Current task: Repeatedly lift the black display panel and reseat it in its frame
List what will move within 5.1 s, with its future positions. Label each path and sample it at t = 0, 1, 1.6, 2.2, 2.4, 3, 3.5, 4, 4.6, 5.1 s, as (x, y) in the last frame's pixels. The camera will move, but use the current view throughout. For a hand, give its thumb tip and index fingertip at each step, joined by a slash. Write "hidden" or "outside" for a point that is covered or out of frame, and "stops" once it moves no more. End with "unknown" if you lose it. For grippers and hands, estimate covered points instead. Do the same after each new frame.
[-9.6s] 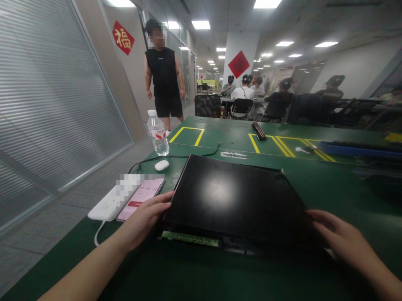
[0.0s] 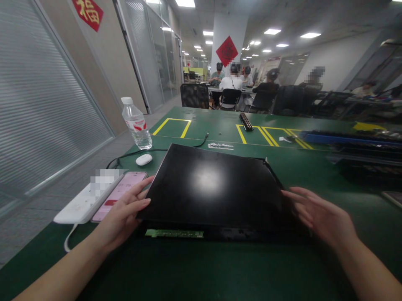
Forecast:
left hand: (157, 198)/(156, 177) (163, 199)/(161, 181) (163, 198)/(162, 180) (163, 198)/(162, 182) (164, 200)/(162, 182) stops
right hand: (305, 196)/(292, 191) (293, 200)/(284, 195) (293, 197)/(285, 193) (296, 193)/(285, 193) (293, 194)/(284, 193) (296, 197)/(291, 194) (291, 204)/(284, 202) stops

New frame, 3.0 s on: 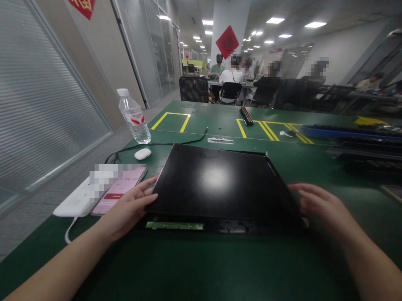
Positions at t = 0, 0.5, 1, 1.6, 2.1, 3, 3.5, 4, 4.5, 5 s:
right hand: (295, 190)/(290, 188) (289, 197)/(283, 195) (291, 199)/(282, 194) (292, 198)/(282, 195) (292, 198)/(282, 194) (291, 199)/(282, 194) (285, 204)/(282, 193) (286, 222)/(283, 192) (287, 220)/(283, 192) (289, 200)/(282, 194)

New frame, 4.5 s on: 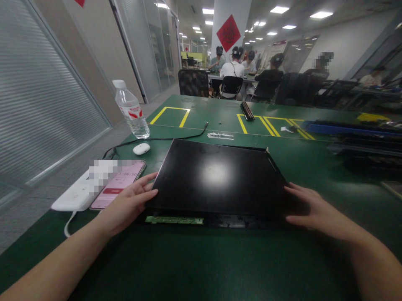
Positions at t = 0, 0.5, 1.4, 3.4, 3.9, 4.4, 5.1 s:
left hand: (165, 190)/(163, 172) (161, 186)/(164, 170) (165, 192)/(167, 179) unknown
right hand: (286, 215)/(283, 187) (289, 196)/(282, 190) stops

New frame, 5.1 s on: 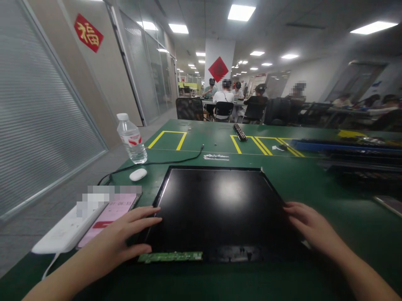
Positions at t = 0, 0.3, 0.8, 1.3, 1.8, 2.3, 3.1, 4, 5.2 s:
left hand: (148, 244)/(161, 221) (147, 245)/(164, 222) (146, 246)/(167, 228) (150, 226)/(164, 214) (146, 227)/(166, 214) (146, 224)/(160, 220) (152, 221)/(162, 210) (151, 213)/(153, 197) (158, 218)/(162, 197)

